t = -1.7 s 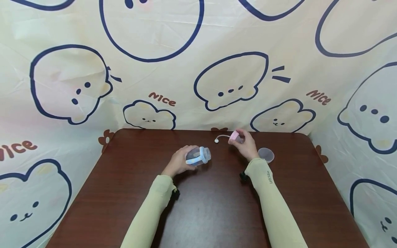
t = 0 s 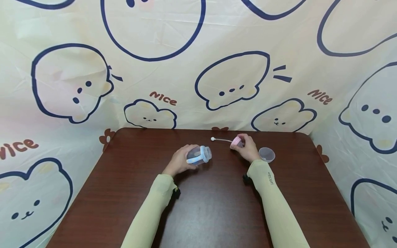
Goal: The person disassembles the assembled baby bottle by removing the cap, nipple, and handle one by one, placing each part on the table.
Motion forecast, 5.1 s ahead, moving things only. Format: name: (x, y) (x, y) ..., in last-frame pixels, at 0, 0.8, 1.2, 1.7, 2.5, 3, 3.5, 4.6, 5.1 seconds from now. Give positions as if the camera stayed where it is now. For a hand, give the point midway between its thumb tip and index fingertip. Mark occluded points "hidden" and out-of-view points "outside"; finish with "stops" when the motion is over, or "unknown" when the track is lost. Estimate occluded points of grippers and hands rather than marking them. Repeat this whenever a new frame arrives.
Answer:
right hand: (231, 141) (232, 141) (232, 142) (232, 142) (232, 143) (230, 142) (223, 139) (196, 154) (197, 154)

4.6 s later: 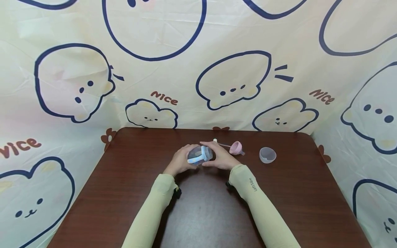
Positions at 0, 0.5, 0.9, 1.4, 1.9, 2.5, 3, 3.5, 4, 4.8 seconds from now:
light blue bottle handle: (202, 156) (202, 156) (202, 156) (204, 154) (208, 152) (218, 147) (225, 145) (234, 143) (236, 142) (230, 150)
right hand: (197, 154) (197, 154) (198, 153) (201, 152) (205, 150) (214, 146) (221, 143) (231, 141) (233, 140) (227, 148)

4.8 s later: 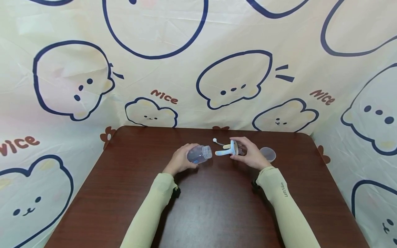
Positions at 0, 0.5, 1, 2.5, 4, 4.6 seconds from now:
light blue bottle handle: (230, 150) (227, 157) (225, 163) (230, 167) (228, 169) (226, 170)
right hand: (227, 148) (223, 155) (221, 161) (222, 165) (220, 167) (219, 167)

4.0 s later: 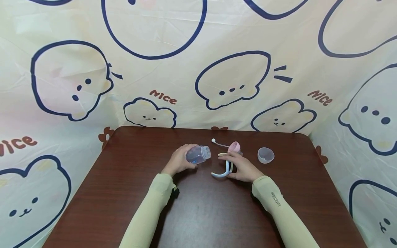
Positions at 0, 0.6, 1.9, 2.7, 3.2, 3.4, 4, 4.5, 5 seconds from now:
left hand: (194, 157) (194, 157) (194, 157) (194, 157) (195, 158) (195, 158) (195, 158) (196, 155) (197, 149)
right hand: (219, 167) (218, 168) (221, 162) (208, 152) (202, 153) (202, 154) (201, 154) (201, 151) (201, 146)

